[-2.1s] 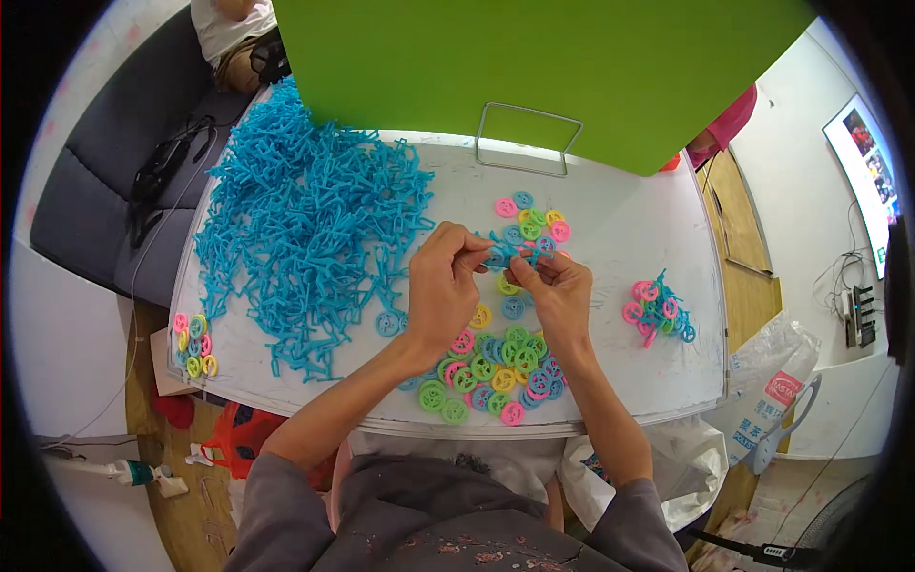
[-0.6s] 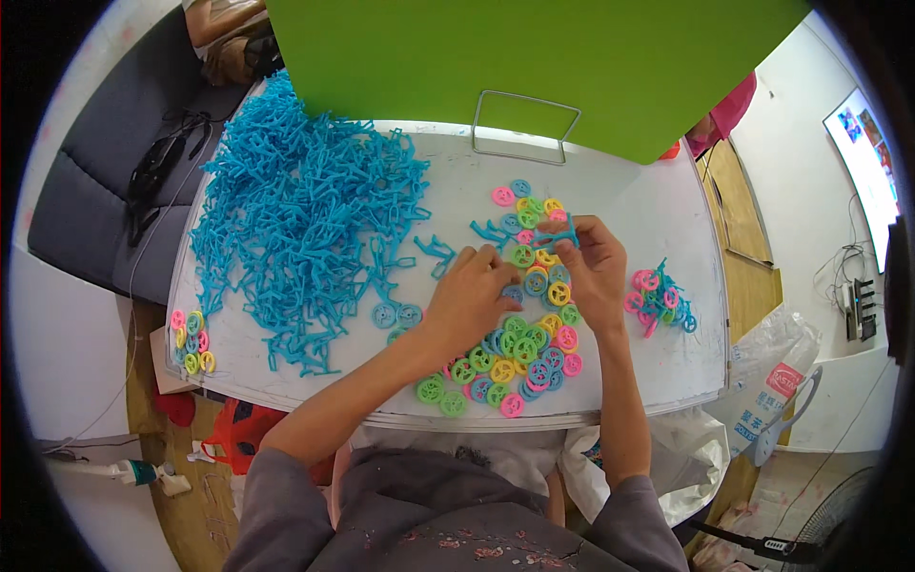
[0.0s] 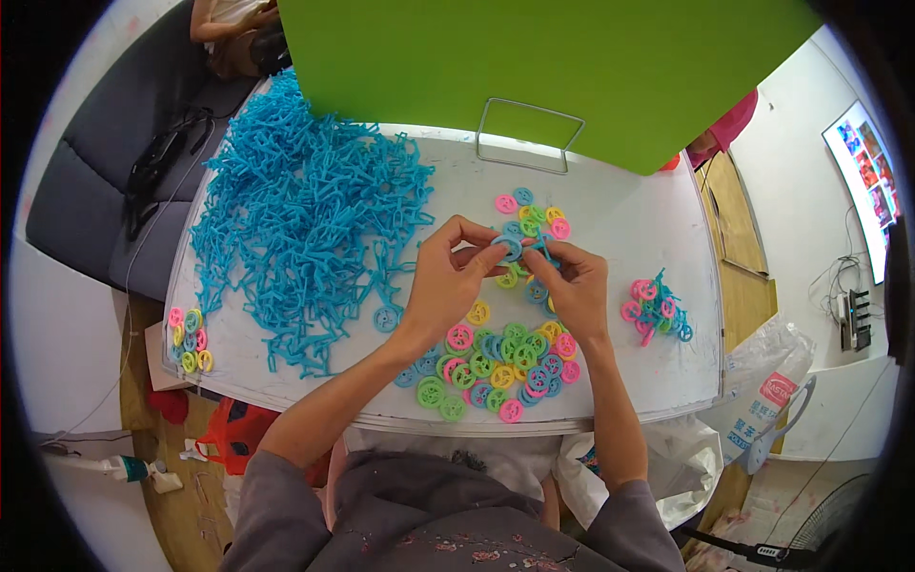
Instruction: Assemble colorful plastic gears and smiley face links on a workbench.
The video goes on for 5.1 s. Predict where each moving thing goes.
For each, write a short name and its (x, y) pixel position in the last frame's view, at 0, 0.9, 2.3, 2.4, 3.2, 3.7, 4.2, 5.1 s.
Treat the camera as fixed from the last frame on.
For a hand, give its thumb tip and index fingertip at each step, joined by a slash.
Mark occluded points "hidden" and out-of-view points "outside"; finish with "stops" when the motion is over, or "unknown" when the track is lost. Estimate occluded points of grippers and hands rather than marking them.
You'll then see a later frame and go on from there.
blue plastic toy bicycle frame: (540, 246) (524, 251) (628, 250) (658, 288) hidden hidden hidden hidden
blue plastic wheel: (508, 247) (500, 247) (612, 250) (647, 275) hidden hidden hidden hidden
blue plastic toy bicycle frame: (442, 260) (442, 260) (442, 260) (442, 260) (547, 246) (563, 244) (552, 257) (541, 256)
yellow-green plastic wheel: hidden hidden (504, 276) (504, 276) (504, 276) (498, 264) (424, 254) (214, 358)
left hand: (501, 249)/(495, 242) (489, 243)/(494, 236) (463, 240)/(466, 227) (440, 235)/(445, 218) (503, 264)/(500, 249) (494, 273)/(499, 257) (419, 271)/(415, 232) (407, 366)/(408, 344)
right hand: (529, 255)/(524, 243) (518, 259)/(516, 242) (634, 257)/(629, 240) (668, 275)/(666, 261) (537, 257)/(535, 243) (553, 252)/(551, 241) (543, 265)/(544, 253) (530, 262)/(533, 246)

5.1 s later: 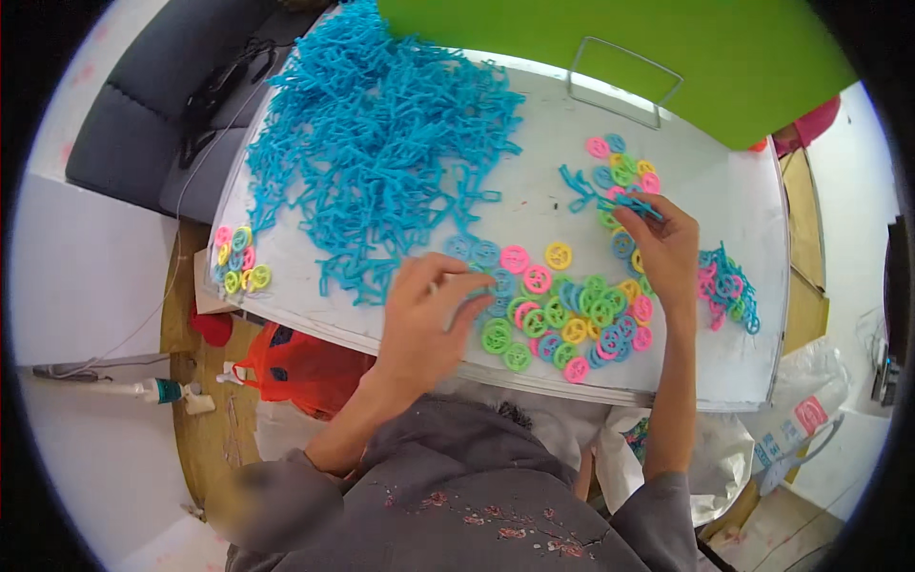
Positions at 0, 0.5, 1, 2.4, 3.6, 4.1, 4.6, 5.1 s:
blue plastic toy bicycle frame: (636, 206) (659, 197) (634, 214) (636, 203) (630, 206) (629, 200) (668, 200) (656, 192)
green plastic wheel: hidden (542, 288) (595, 195) (597, 191) (599, 201) (596, 194) (652, 187) hidden
green plastic wheel: hidden hidden hidden hidden hidden hidden (612, 216) (605, 180)
left hand: (476, 304)/(482, 279) (530, 286)/(528, 270) (596, 190)/(598, 186) (589, 184)/(595, 179) (582, 194)/(598, 190) (595, 195)/(604, 184) (624, 205)/(626, 188) (604, 192)/(604, 180)
right hand: (620, 212)/(623, 197) (641, 206)/(641, 190) (627, 220)/(623, 204) (621, 205)/(616, 198) (618, 205)/(607, 206) (621, 207)/(618, 201) (653, 209)/(653, 185) (654, 198)/(650, 188)

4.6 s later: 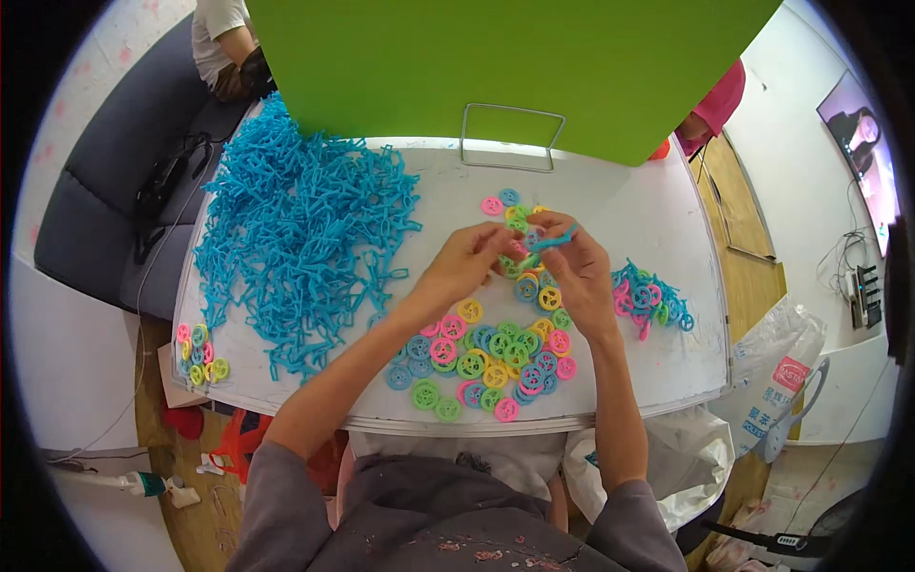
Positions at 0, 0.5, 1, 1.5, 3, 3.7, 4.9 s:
blue plastic toy bicycle frame: (550, 240) (544, 235) (520, 255) (510, 254) (521, 253) (517, 252) (671, 297)
green plastic wheel: (510, 266) (496, 236) (488, 250) (487, 247) (491, 252) (491, 243) hidden
left hand: (518, 254)/(521, 237) (496, 247)/(495, 236) (486, 248)/(485, 246) (481, 243)/(493, 233) (483, 245)/(488, 241) (482, 241)/(487, 233) (408, 232)/(411, 217)
right hand: (539, 252)/(534, 231) (543, 241)/(540, 232) (505, 261)/(499, 270) (503, 266)/(504, 244) (510, 252)/(511, 258) (513, 249)/(517, 246) (673, 284)/(676, 277)

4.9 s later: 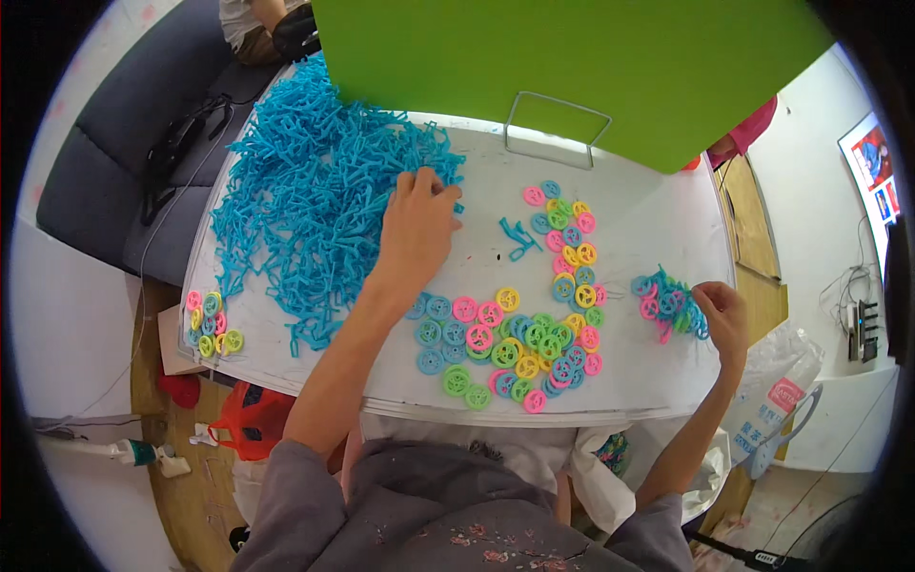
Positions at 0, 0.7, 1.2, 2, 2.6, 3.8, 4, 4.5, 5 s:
blue plastic toy bicycle frame: hidden (516, 221) (586, 242) (559, 264) (557, 261) (563, 253) (562, 268) (577, 255) (584, 242)
blue plastic wheel: (563, 287) (560, 285) (557, 283) (529, 250) (533, 252) (537, 243) (548, 253) hidden hidden
left hand: (449, 213)/(454, 198) (503, 212)/(509, 213) (552, 279)/(553, 263) (525, 247)/(523, 244) (524, 250)/(528, 249) (531, 245)/(541, 235) (536, 245)/(547, 241) (522, 326)/(520, 311) (524, 309)/(519, 296)
right hand: (696, 292)/(698, 286) (530, 237)/(525, 209) (589, 254)/(592, 239) (559, 276)/(560, 259) (553, 270)/(558, 257) (560, 265)/(558, 248) (567, 272)/(560, 231) (567, 266)/(565, 252) (578, 249)/(575, 234)

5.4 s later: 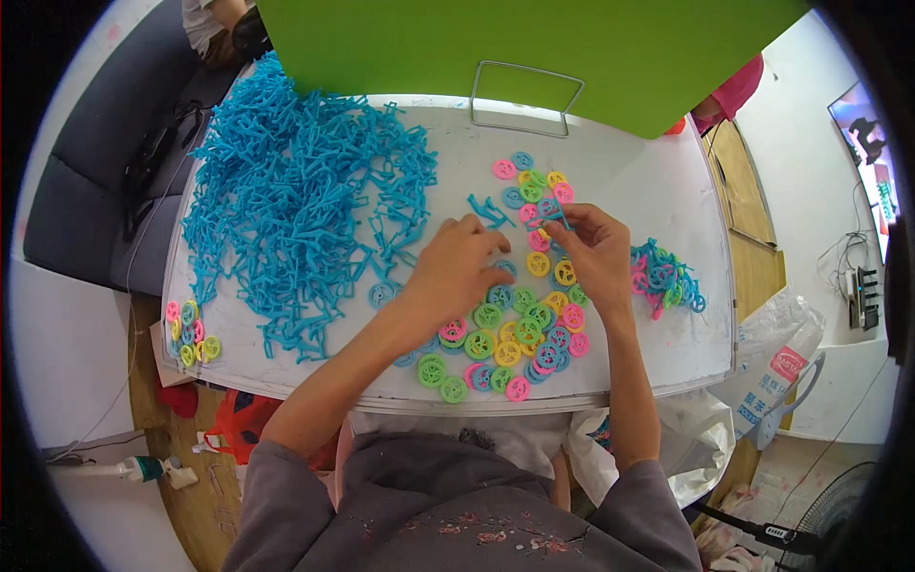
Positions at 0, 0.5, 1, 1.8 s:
blue plastic toy bicycle frame: (555, 217) (545, 226) (528, 232) (533, 223)
blue plastic wheel: (502, 270) (509, 227) (500, 229) (504, 222)
left hand: (500, 266)/(499, 248) (507, 225)/(499, 222) (499, 227)/(493, 224) (495, 221)/(502, 212)
right hand: (550, 226)/(551, 212) (537, 234)/(537, 223) (523, 237)/(522, 231) (526, 227)/(518, 225)

